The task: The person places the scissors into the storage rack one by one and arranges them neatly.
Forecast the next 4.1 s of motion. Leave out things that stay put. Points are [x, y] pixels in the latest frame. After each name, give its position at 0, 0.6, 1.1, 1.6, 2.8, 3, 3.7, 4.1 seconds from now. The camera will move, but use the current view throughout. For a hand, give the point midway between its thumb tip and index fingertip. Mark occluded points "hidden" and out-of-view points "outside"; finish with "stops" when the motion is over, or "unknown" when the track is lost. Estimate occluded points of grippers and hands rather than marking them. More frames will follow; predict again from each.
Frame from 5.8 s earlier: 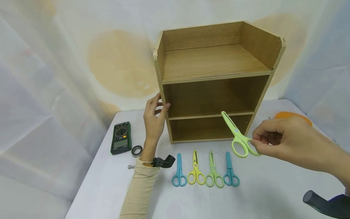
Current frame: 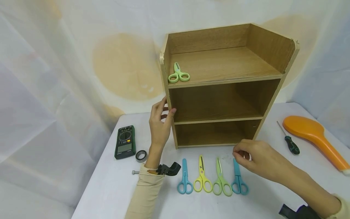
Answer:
blue scissors: [238, 179] [238, 179] [238, 179] [238, 180] [241, 168] [241, 165] [229, 134] [221, 116]
right hand: [234, 157] [242, 172] [243, 182] [245, 188] [251, 177] [251, 175] [247, 147] [237, 128]

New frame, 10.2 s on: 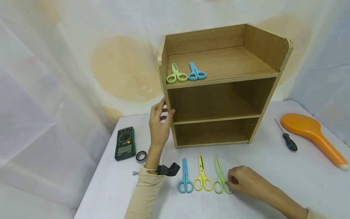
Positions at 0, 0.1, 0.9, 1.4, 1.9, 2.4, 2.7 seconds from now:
light green scissors: [221, 177] [221, 177] [223, 170] [226, 163] [233, 147] [231, 128] [226, 108]
right hand: [229, 185] [230, 185] [234, 179] [238, 171] [245, 158] [248, 137] [244, 117]

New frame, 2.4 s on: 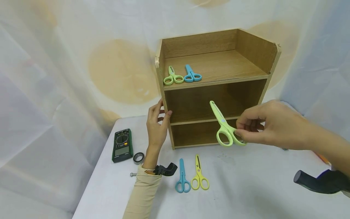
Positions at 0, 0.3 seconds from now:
light green scissors: [225, 126] [221, 107]
right hand: [241, 135] [237, 116]

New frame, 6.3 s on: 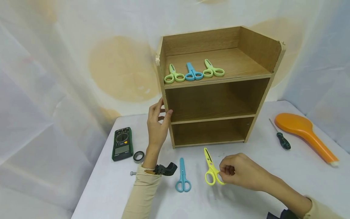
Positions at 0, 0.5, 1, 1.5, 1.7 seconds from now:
yellow scissors: [212, 168] [215, 159] [220, 146] [224, 132] [227, 119]
right hand: [222, 176] [225, 167] [231, 154] [237, 140] [242, 127]

